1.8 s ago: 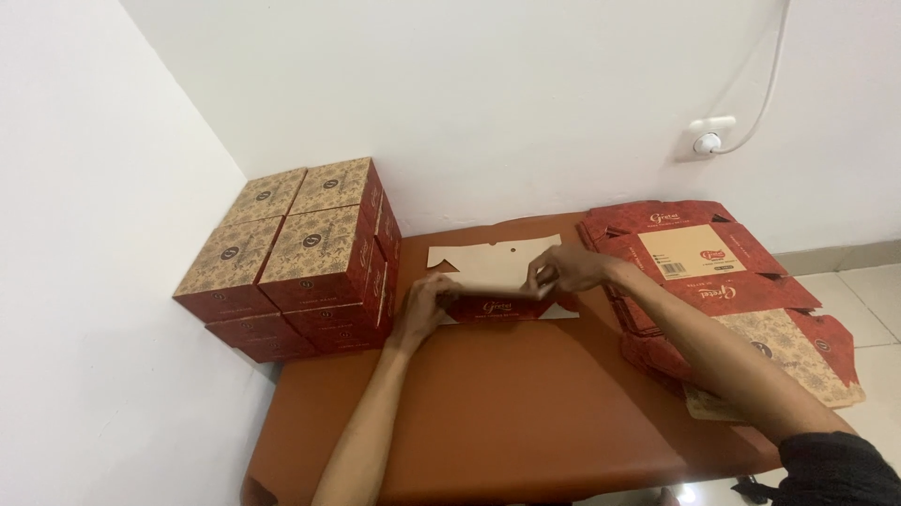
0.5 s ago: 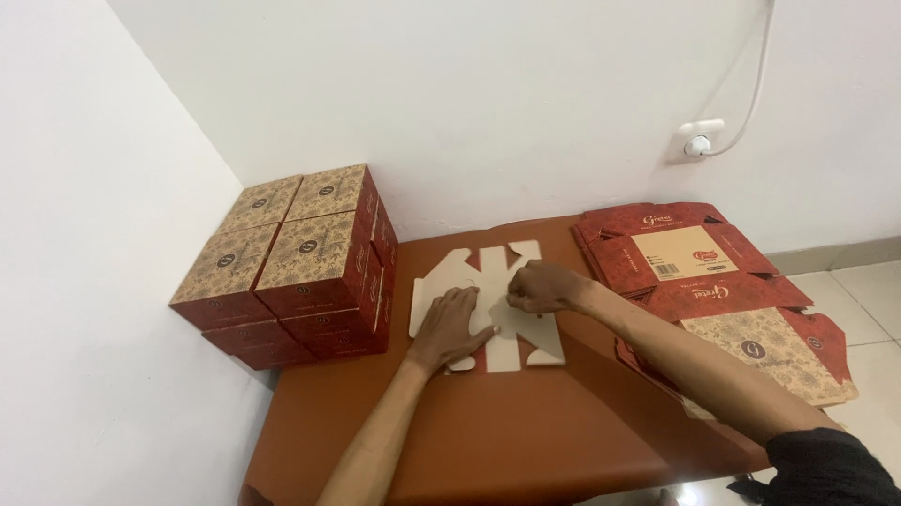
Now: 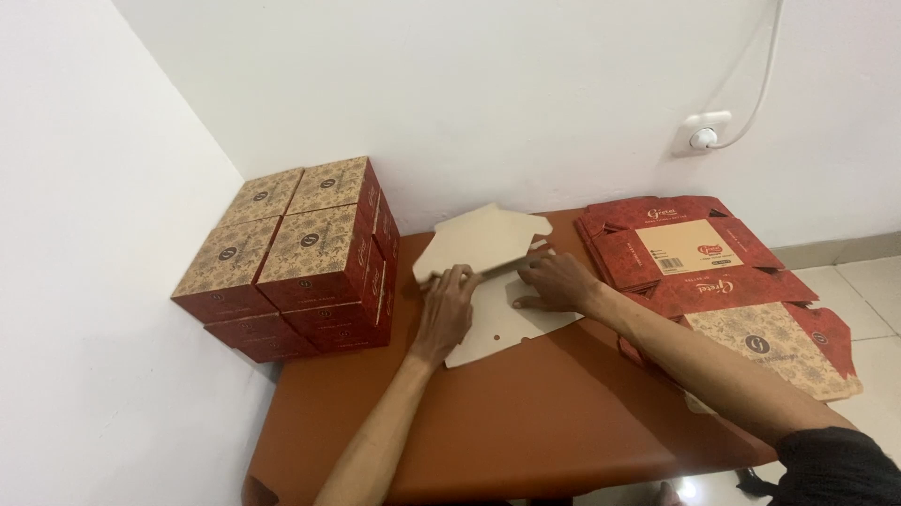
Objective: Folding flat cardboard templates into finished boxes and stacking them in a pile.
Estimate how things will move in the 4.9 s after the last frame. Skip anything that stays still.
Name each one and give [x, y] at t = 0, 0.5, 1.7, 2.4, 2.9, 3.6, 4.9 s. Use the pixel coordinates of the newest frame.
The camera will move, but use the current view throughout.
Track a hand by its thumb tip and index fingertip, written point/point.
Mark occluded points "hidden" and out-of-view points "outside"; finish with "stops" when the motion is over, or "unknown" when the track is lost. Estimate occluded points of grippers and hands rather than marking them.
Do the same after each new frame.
red and tan cardboard box template: [493, 285] [500, 294] [503, 294] [503, 296] [503, 295] [502, 294] [511, 293]
left hand: [465, 300]/[480, 285] [502, 340]/[495, 308] [448, 292]/[450, 278] [473, 297]/[470, 284] [491, 307]/[490, 297] [459, 329]/[445, 314] [497, 375]/[496, 329]
right hand: [519, 302]/[532, 280] [533, 268]/[525, 254] [529, 299]/[514, 290] [536, 314]/[514, 286] [536, 314]/[512, 285] [532, 260]/[520, 237] [549, 312]/[552, 298]

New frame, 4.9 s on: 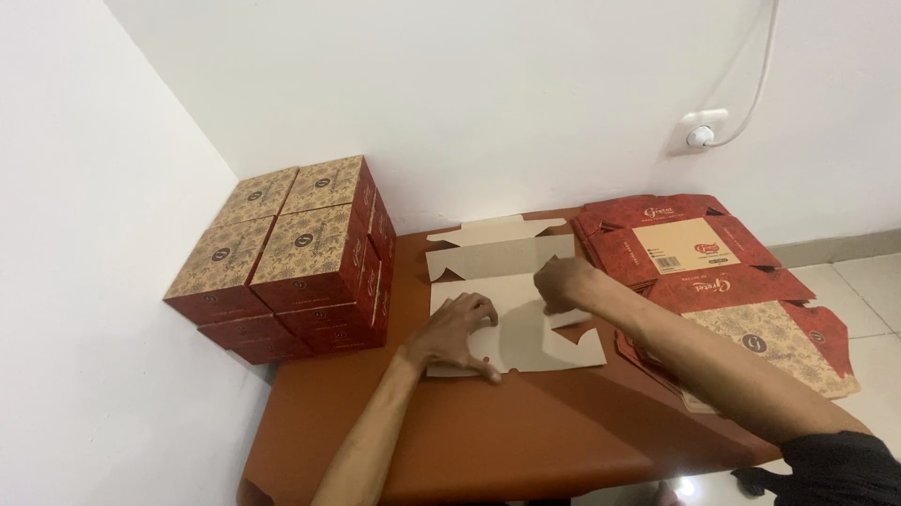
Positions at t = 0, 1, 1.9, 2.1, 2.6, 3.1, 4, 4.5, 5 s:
left hand: [494, 373]/[493, 326] [497, 330]/[495, 289] [481, 324]/[472, 313] [452, 335]/[456, 323] [474, 325]/[461, 281] [445, 273]/[459, 280] [489, 314]/[476, 316] [501, 355]/[492, 330] [498, 355]/[501, 330]
right hand: [546, 309]/[549, 296] [537, 314]/[537, 287] [579, 306]/[566, 303] [570, 306]/[549, 307] [528, 326]/[519, 305] [530, 349]/[520, 313] stops

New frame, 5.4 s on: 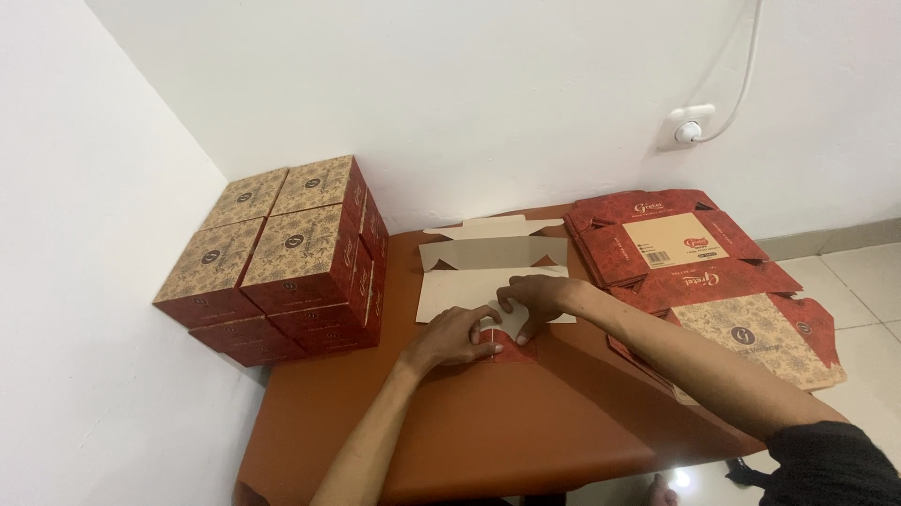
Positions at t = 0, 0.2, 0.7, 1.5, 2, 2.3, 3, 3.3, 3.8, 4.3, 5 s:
red and tan cardboard box template: [494, 282] [494, 282] [494, 282] [492, 281] [496, 281] [501, 284] [551, 272] [540, 266] stops
left hand: [493, 351]/[495, 325] [493, 353]/[495, 327] [494, 352]/[495, 327] [511, 361]/[509, 329] [509, 366]/[511, 333] [507, 372]/[511, 337] [472, 329]/[492, 305] [464, 320]/[475, 283] [477, 301]/[474, 290] [482, 302]/[477, 281] [490, 308]/[480, 291]
right hand: [525, 347]/[514, 313] [525, 348]/[515, 313] [524, 346]/[514, 313] [530, 234]/[536, 219] [532, 230]/[528, 207] [549, 253]/[524, 217] [591, 279]/[598, 261] [546, 352]/[512, 300] [514, 287]/[506, 291] [502, 297]/[496, 297] [497, 302]/[498, 300]

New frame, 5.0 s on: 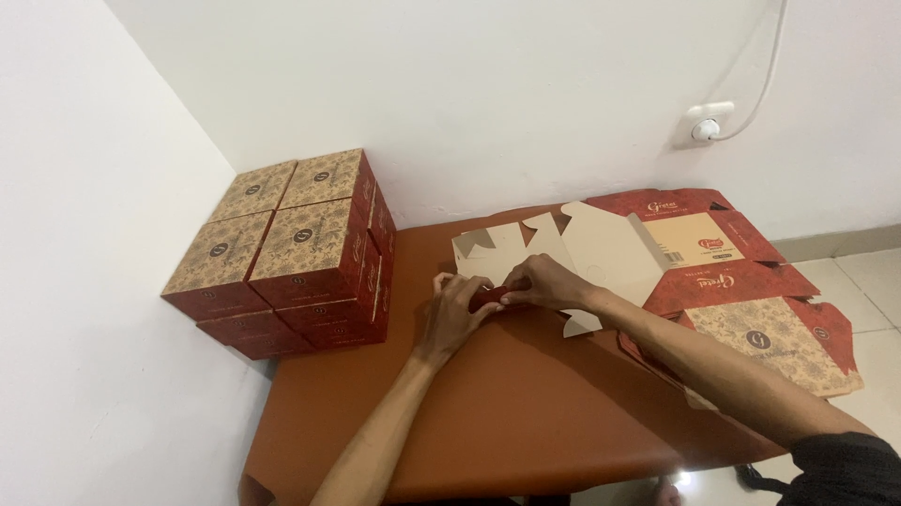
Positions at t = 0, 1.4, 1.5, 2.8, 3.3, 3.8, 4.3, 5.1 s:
red and tan cardboard box template: [552, 264] [552, 265] [551, 266] [540, 264] [525, 260] [522, 259] [508, 255] [501, 282]
left hand: [498, 308]/[488, 290] [497, 311]/[493, 290] [497, 311]/[495, 287] [489, 303]/[485, 277] [489, 303]/[483, 275] [488, 306]/[487, 278] [496, 306]/[492, 284] [461, 298]/[474, 277]
right hand: [505, 302]/[506, 299] [507, 305]/[498, 300] [505, 308]/[498, 301] [574, 312]/[557, 294] [530, 280]/[557, 287] [518, 294]/[513, 280] [511, 293]/[514, 287] [545, 252]/[544, 258]

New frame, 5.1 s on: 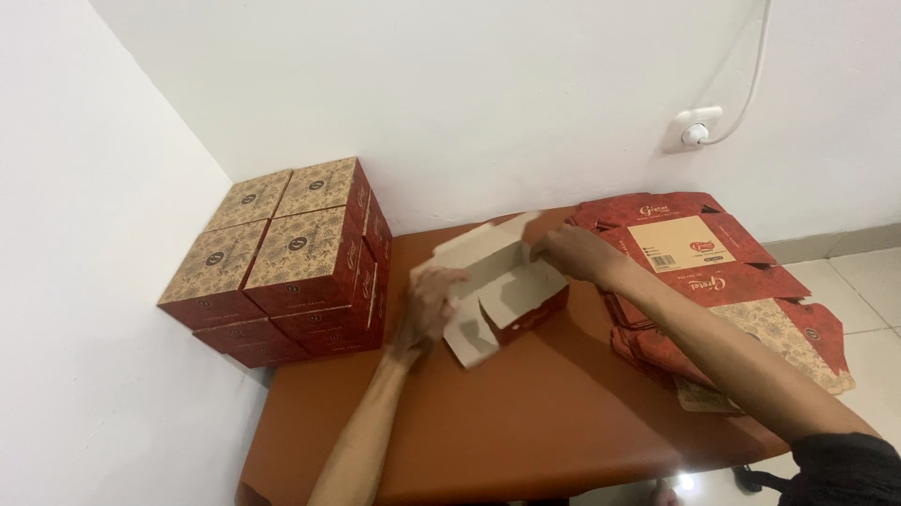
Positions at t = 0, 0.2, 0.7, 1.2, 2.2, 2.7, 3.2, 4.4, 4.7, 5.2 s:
red and tan cardboard box template: [496, 285] [505, 293] [494, 289] [485, 270] [486, 269] [486, 271] [484, 270] stops
left hand: [456, 302]/[469, 281] [491, 330]/[497, 300] [484, 358]/[483, 309] [476, 303]/[468, 298] [484, 309]/[481, 283] [435, 283]/[464, 270] [473, 305]/[471, 300] [474, 293]/[471, 289] [477, 294]/[473, 289] [487, 297]/[486, 291]
right hand: [539, 255]/[538, 261] [526, 257]/[520, 252] [545, 324]/[535, 334] [518, 311]/[516, 307] [508, 305]/[505, 297] [516, 293]/[520, 291] [513, 294]/[521, 292] [508, 301]/[511, 299] [507, 301]/[504, 298] [506, 299]/[502, 299]

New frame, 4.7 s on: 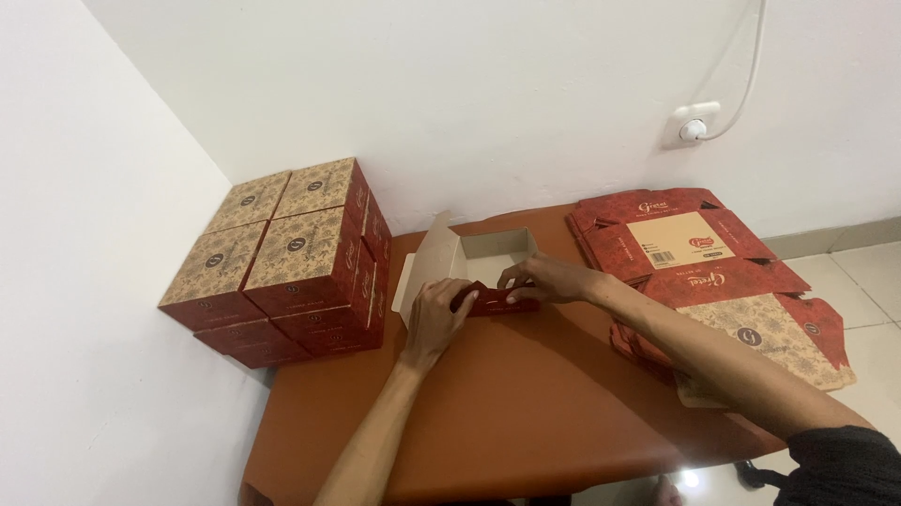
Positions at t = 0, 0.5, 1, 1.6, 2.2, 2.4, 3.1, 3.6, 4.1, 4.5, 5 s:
red and tan cardboard box template: [479, 268] [478, 268] [481, 265] [473, 266] [472, 266] [479, 268] [506, 305] [485, 278] [487, 267] [488, 276] [490, 276]
left hand: [477, 292]/[473, 287] [487, 295]/[486, 289] [491, 300]/[481, 297] [483, 304]/[484, 287] [475, 307]/[485, 284] [466, 311]/[481, 302] [435, 274]/[421, 268] [424, 268]/[411, 241] [432, 270]/[425, 245] [445, 281]/[439, 241] [448, 290]/[451, 252]
right hand: [507, 299]/[504, 295] [506, 297]/[503, 297] [504, 299]/[499, 299] [496, 299]/[484, 289] [495, 299]/[495, 291] [496, 284]/[505, 286] [545, 245]/[544, 238] [544, 228]/[531, 195] [531, 234]/[522, 218] [529, 250]/[510, 220] [529, 258]/[508, 229]

